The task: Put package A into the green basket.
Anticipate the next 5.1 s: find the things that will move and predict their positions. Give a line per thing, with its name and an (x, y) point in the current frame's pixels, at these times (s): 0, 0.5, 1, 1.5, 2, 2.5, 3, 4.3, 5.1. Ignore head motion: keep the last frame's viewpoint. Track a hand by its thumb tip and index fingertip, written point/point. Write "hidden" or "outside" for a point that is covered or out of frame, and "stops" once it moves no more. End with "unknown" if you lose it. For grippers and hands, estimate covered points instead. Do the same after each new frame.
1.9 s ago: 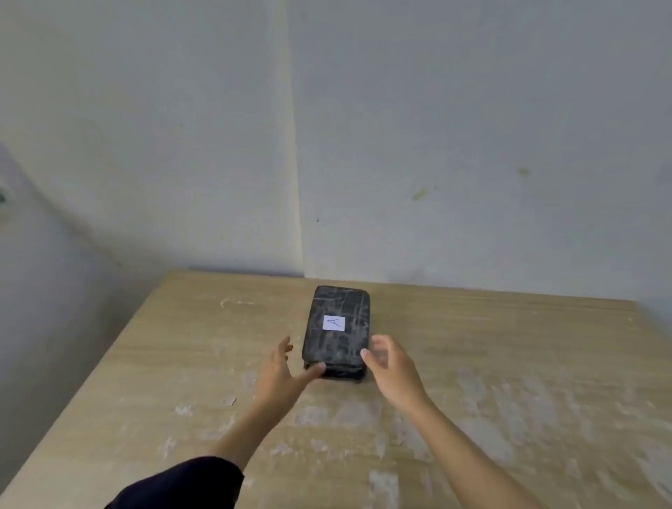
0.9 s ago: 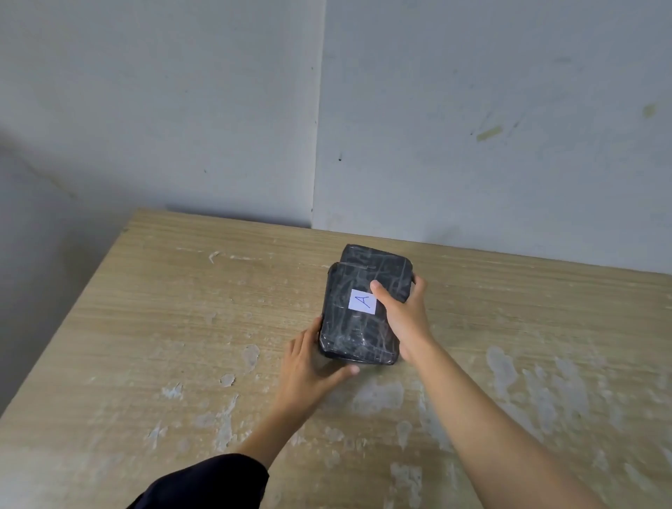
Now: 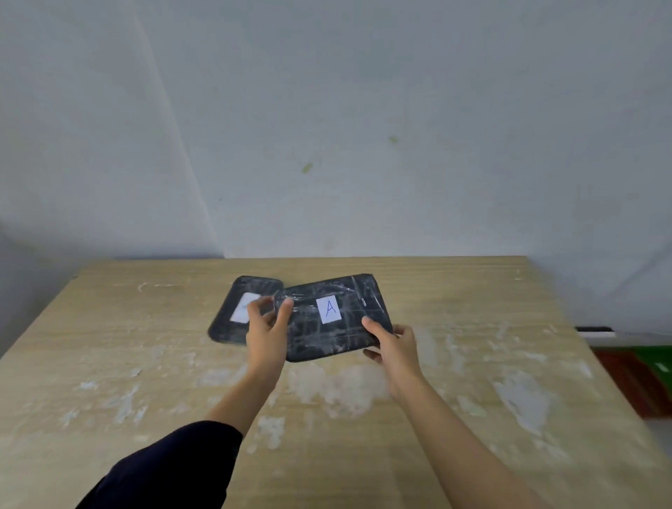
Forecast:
black wrapped package labeled A: (333, 316) (575, 340) outside outside outside outside outside outside outside
left hand: (291, 298)/(279, 299) (526, 297)/(503, 291) outside/(663, 285) outside outside outside outside outside/(661, 375) outside/(660, 365)
right hand: (362, 320)/(383, 327) (607, 342)/(600, 344) outside outside outside outside outside outside outside

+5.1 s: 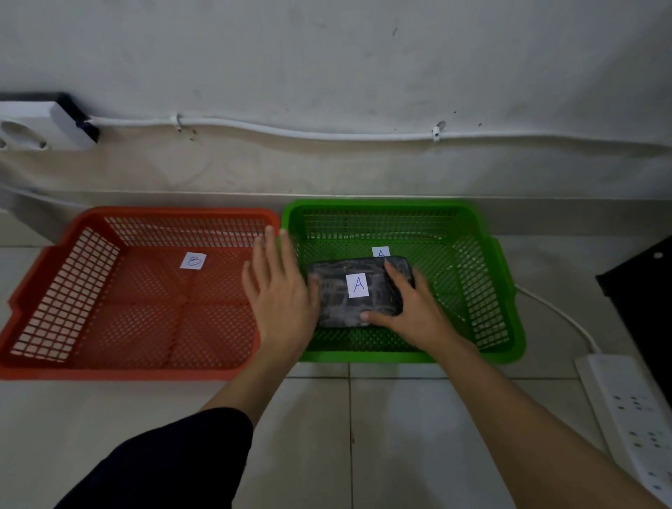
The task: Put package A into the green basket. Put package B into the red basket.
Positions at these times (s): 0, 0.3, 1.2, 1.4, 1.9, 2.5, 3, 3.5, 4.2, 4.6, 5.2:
black wrapped package labeled A: (359, 291) (342, 295) stops
left hand: (312, 273)/(281, 233) (281, 285)/(262, 246) unknown
right hand: (359, 316)/(388, 261) (343, 321)/(369, 271) unknown

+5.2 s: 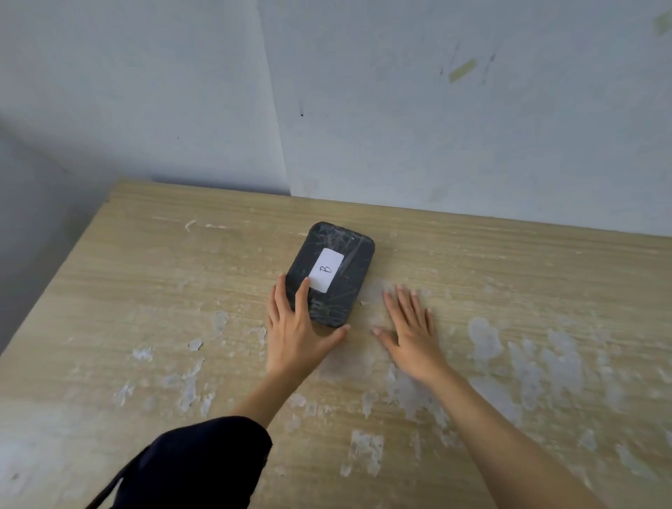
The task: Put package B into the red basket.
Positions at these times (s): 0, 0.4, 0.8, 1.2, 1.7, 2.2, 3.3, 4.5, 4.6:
black wrapped package labeled B: (329, 273) (335, 291) (337, 296) (391, 317) outside outside outside outside outside
left hand: (349, 325)/(305, 278) (292, 333)/(318, 270) (308, 335)/(288, 284) (353, 325)/(337, 309) (665, 420)/(642, 422) outside outside outside outside
right hand: (375, 325)/(391, 286) (363, 277)/(395, 257) (350, 297)/(386, 268) (416, 316)/(444, 289) outside outside outside outside outside

